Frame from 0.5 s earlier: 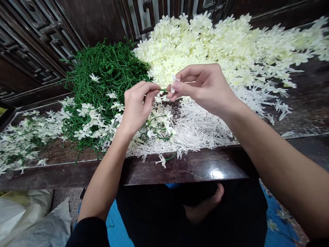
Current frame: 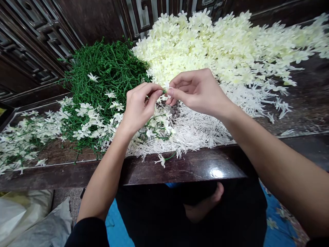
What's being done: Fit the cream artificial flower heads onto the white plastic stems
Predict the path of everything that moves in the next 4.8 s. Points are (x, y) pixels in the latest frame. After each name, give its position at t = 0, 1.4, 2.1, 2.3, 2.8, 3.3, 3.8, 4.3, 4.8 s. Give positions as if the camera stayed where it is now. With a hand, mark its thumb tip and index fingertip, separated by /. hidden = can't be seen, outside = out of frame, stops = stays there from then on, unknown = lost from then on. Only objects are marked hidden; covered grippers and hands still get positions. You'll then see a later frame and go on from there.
green plastic sprig: (162, 91) (161, 94) (160, 89) (155, 86) hidden hidden hidden hidden hidden
green plastic sprig: hidden hidden hidden hidden hidden hidden (134, 89) (145, 88) (152, 92)
cream flower head: hidden hidden hidden hidden hidden hidden hidden (186, 93) (171, 94)
left hand: (160, 91)/(164, 95) (159, 97)/(162, 105) (159, 92)/(161, 96) (152, 78)/(153, 89) (143, 95)/(143, 91) (139, 100)/(144, 104) (136, 83)/(132, 69) (148, 85)/(146, 82) (151, 92)/(150, 84)
right hand: (160, 98)/(168, 96) (162, 100)/(163, 102) (162, 97)/(158, 91) (162, 93)/(164, 88) (156, 114)/(156, 113) (165, 78)/(167, 98) (171, 84)/(170, 90) (180, 95)/(177, 96) (177, 96)/(172, 103)

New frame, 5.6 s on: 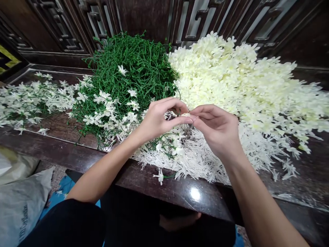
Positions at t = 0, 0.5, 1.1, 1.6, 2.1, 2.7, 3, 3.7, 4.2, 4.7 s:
green plastic sprig: (178, 99) (171, 102) (172, 98) (170, 102) (174, 106) (173, 106) (175, 108) (176, 106) (176, 107) (178, 109)
cream flower head: (187, 115) (181, 107) (184, 112) (179, 106) (185, 111) (184, 114) (186, 113) (186, 112) (187, 112) (188, 115)
left hand: (193, 119)/(188, 115) (182, 104)/(181, 106) (183, 110)/(184, 110) (180, 107)/(181, 104) (184, 114)/(186, 111) (186, 113)/(185, 109) (189, 116)/(188, 112) (189, 113)/(186, 109) (190, 114)/(186, 110) (190, 116)/(189, 113)
right hand: (188, 118)/(192, 115) (186, 126)/(185, 123) (192, 123)/(189, 120) (188, 119)/(192, 113) (188, 122)/(191, 117) (188, 121)/(190, 116) (187, 120)/(187, 118) (184, 122)/(192, 110) (185, 122)/(188, 116) (186, 121)/(185, 119)

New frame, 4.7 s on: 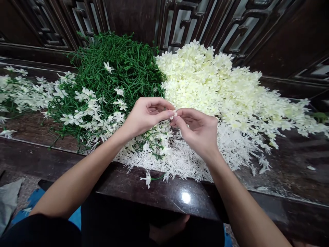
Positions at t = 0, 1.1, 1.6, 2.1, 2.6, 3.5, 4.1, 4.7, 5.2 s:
green plastic sprig: (164, 108) (165, 104) (169, 108) (169, 108) (169, 111) (168, 113) stops
left hand: (175, 114)/(175, 112) (167, 105)/(165, 102) (164, 109)/(171, 109) (166, 110)/(171, 111) (169, 113)/(171, 116) (171, 113)/(170, 117) (168, 113)/(172, 117) (167, 114)/(171, 120) (164, 116)/(168, 123)
right hand: (172, 120)/(171, 118) (177, 112)/(179, 114) (178, 114)/(179, 114) (178, 114)/(179, 115) (175, 118)/(176, 117) (173, 119)/(174, 119) (174, 118)/(174, 115) (175, 119)/(173, 119) (178, 119)/(173, 120)

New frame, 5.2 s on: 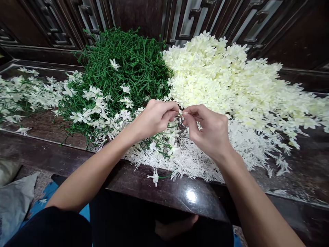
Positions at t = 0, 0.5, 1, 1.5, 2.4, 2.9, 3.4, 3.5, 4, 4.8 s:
green plastic sprig: (177, 112) (177, 112) (177, 108) (164, 97) (165, 104) (165, 103) (165, 105) (166, 106) stops
cream flower head: hidden hidden hidden hidden (178, 105) (176, 104) (177, 106) (179, 108) (180, 111) (181, 113)
left hand: (172, 113)/(176, 120) (172, 115)/(177, 120) (177, 110)/(178, 114) (164, 95)/(165, 88) (177, 105)/(179, 105) (176, 105)/(176, 104) (176, 108)/(178, 108) (177, 110)/(180, 110) (178, 112)/(182, 113) (180, 112)/(179, 114)
right hand: (186, 116)/(182, 117) (185, 117)/(182, 119) (187, 110)/(187, 110) (181, 118)/(178, 121) (187, 107)/(180, 107) (174, 121)/(170, 122) (183, 116)/(179, 113) (182, 116)/(178, 114) (182, 117)/(182, 113) (183, 115)/(187, 112)

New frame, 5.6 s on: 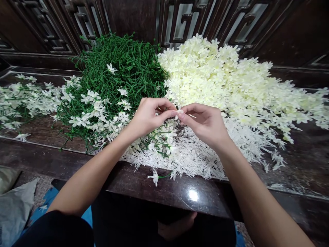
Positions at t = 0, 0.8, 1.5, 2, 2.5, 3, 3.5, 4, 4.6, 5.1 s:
green plastic sprig: (165, 108) (168, 104) (174, 107) (175, 110) (175, 109) (176, 110) (177, 111) (176, 113) hidden hidden
cream flower head: (179, 113) (188, 107) (184, 110) (181, 112) (180, 112) (181, 112) (182, 113) (180, 114) hidden hidden
white plastic stem: (180, 113) (191, 105) (186, 109) (183, 112) (182, 111) (183, 111) (183, 112) (181, 115) hidden hidden
left hand: (177, 113)/(177, 115) (180, 111)/(179, 107) (173, 105)/(176, 108) (173, 110)/(175, 112) (174, 108)/(175, 112) (173, 110)/(174, 115) (175, 111)/(175, 117) (176, 113)/(175, 118) (150, 77)/(150, 109) (144, 115)/(160, 108)
right hand: (175, 117)/(179, 117) (185, 111)/(189, 109) (180, 113)/(186, 113) (180, 116)/(179, 116) (179, 116)/(178, 115) (182, 113)/(180, 114) (183, 114)/(178, 115) (181, 117)/(177, 119) (195, 104)/(193, 108) (192, 110)/(190, 114)

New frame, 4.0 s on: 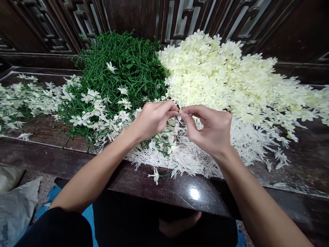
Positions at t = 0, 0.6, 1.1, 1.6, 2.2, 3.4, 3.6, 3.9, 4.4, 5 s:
green sprig with white blossom: hidden hidden hidden (156, 92) (156, 85) (164, 102) (164, 105) (166, 105) (159, 99) (161, 102)
cream flower head: hidden hidden hidden hidden hidden (185, 105) (179, 107) (176, 105) (168, 93) (170, 97)
left hand: (177, 111)/(176, 116) (149, 75)/(150, 107) (145, 114)/(160, 107) (157, 94)/(160, 90) (161, 72)/(164, 84) (170, 104)/(174, 106) (174, 107)/(176, 106) (178, 110)/(178, 104) (171, 94)/(168, 95) (172, 100)/(171, 100)
right hand: (182, 115)/(177, 117) (196, 102)/(194, 106) (193, 108)/(191, 113) (194, 108)/(193, 110) (195, 111)/(190, 109) (187, 109)/(186, 103) (182, 110)/(184, 106) (178, 110)/(179, 106) (185, 123)/(173, 119) (187, 112)/(182, 115)

